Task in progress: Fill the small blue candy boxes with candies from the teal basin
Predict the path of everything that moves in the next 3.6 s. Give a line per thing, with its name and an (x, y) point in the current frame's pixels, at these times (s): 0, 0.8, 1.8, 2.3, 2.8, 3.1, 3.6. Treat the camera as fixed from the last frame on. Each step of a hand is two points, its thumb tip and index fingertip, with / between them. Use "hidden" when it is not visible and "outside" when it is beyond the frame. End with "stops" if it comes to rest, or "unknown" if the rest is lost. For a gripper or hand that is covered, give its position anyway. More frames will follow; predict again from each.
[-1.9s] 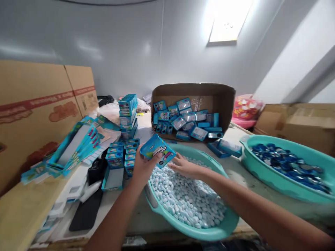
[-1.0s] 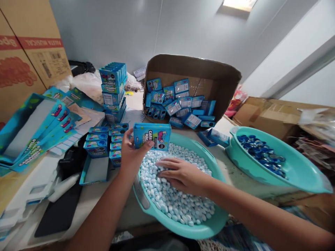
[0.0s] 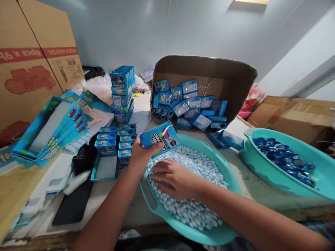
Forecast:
left hand: (172, 139)/(161, 135) (163, 130)/(153, 129) (165, 132)/(156, 131) stops
right hand: (165, 180)/(160, 178) (170, 167)/(165, 155) (173, 164)/(169, 163) (175, 160)/(168, 160) (175, 159)/(168, 158) (175, 160)/(171, 162) (176, 159)/(170, 161)

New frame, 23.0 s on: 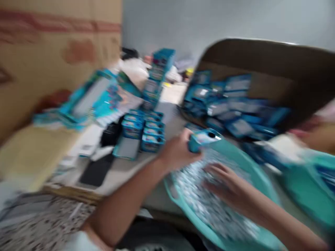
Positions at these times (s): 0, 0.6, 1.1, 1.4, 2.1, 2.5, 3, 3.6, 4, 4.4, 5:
small blue candy box: (204, 140) (199, 138) (204, 142) (205, 143) (203, 142) (202, 141) (216, 145) (225, 149) (204, 128) (203, 138) (211, 149)
handful of white and blue candies: hidden hidden hidden hidden hidden hidden hidden hidden (211, 160) (235, 149) (256, 139)
left hand: (213, 151)/(206, 139) (206, 148)/(209, 134) (206, 150)/(211, 136) (205, 151)/(213, 137) (204, 150)/(211, 137) (204, 150)/(211, 138) (209, 151)/(222, 137) (225, 154)/(237, 140) (215, 139)/(217, 121) (214, 148)/(213, 127) (216, 157)/(223, 145)

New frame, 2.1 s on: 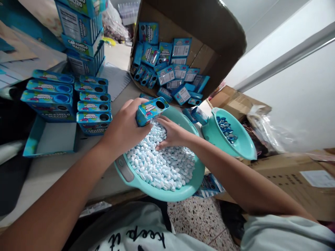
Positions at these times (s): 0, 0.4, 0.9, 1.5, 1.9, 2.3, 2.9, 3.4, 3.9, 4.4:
small blue candy box: (152, 112) (152, 111) (165, 113) (173, 115) (152, 95) (153, 107) (161, 118) (163, 120) stops
handful of white and blue candies: hidden hidden hidden hidden (163, 128) (181, 113) (195, 100) (193, 103) (193, 102) (189, 97)
left hand: (155, 120)/(159, 104) (155, 121)/(160, 106) (160, 121)/(170, 102) (173, 120)/(182, 104) (164, 107)/(164, 84) (164, 116)/(161, 92) (166, 125)/(171, 111) (166, 127)/(173, 112) stops
right hand: (166, 151)/(159, 116) (177, 114)/(168, 115) (171, 115)/(164, 119) (171, 113)/(167, 109) (174, 113)/(166, 110) (198, 99)/(196, 96) (218, 75)/(215, 81) (213, 84)/(209, 91) (211, 85)/(209, 89) (205, 79)/(199, 92)

